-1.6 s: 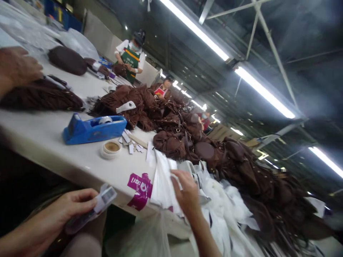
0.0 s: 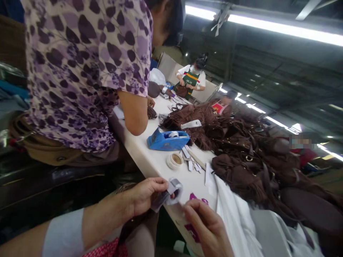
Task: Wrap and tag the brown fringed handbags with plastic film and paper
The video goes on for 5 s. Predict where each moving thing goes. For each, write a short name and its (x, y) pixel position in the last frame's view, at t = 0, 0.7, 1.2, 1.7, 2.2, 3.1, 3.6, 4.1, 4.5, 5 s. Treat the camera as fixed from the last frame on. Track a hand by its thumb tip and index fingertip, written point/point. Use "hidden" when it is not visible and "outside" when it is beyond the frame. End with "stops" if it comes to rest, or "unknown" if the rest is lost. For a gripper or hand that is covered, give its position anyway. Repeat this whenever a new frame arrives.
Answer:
brown fringed handbag: (154, 209) (154, 209) (154, 209) (154, 209) (154, 209) (154, 209) (154, 209) (154, 209) (154, 209) (138, 217)
plastic-wrapped brown strap: (167, 194) (165, 192) (167, 194) (167, 191) (172, 193) (176, 213) (173, 215) (183, 209) (179, 215) (178, 199)
left hand: (173, 186)/(170, 187) (171, 186)/(168, 188) (175, 189)/(170, 194) (175, 193)/(169, 197) (177, 199)/(175, 200) (177, 236)/(174, 211) (175, 204)/(171, 214) (168, 229)/(184, 212) (166, 233)/(188, 233) (138, 204)/(152, 187)
right hand: (180, 204)/(180, 215) (173, 194)/(174, 204) (173, 194)/(173, 204) (172, 195)/(173, 198) (176, 210)/(173, 205) (179, 224)/(175, 217) (179, 219)/(176, 211) (182, 215)/(173, 205) (186, 220)/(177, 217) (185, 203)/(184, 218)

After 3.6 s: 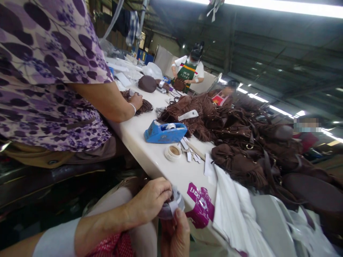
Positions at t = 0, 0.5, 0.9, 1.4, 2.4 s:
brown fringed handbag: (145, 196) (145, 196) (145, 196) (137, 208) (125, 247)
plastic-wrapped brown strap: (171, 204) (181, 198) (176, 204) (175, 188) hidden
left hand: (172, 194)/(169, 203) (166, 218)/(182, 201) (163, 221)/(185, 220) (138, 197)/(152, 180) (145, 163)/(143, 157)
right hand: (177, 208)/(175, 201) (180, 204)/(171, 195) (184, 208)/(175, 207) (181, 191)/(182, 206) unknown

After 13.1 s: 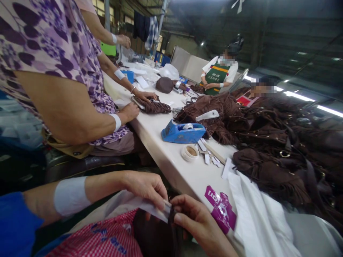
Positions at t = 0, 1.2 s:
brown fringed handbag: (156, 234) (159, 241)
left hand: (163, 214)/(163, 215) (153, 234)/(168, 210)
right hand: (171, 215)/(169, 208) (164, 218)/(157, 213)

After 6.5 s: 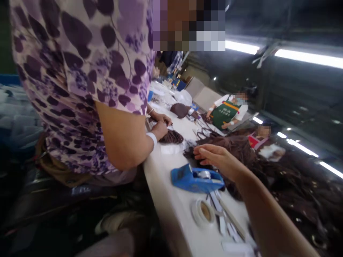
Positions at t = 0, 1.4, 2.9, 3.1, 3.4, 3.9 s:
left hand: (158, 254)/(157, 256) outside outside unknown
right hand: (197, 150)/(194, 153) outside outside outside outside outside

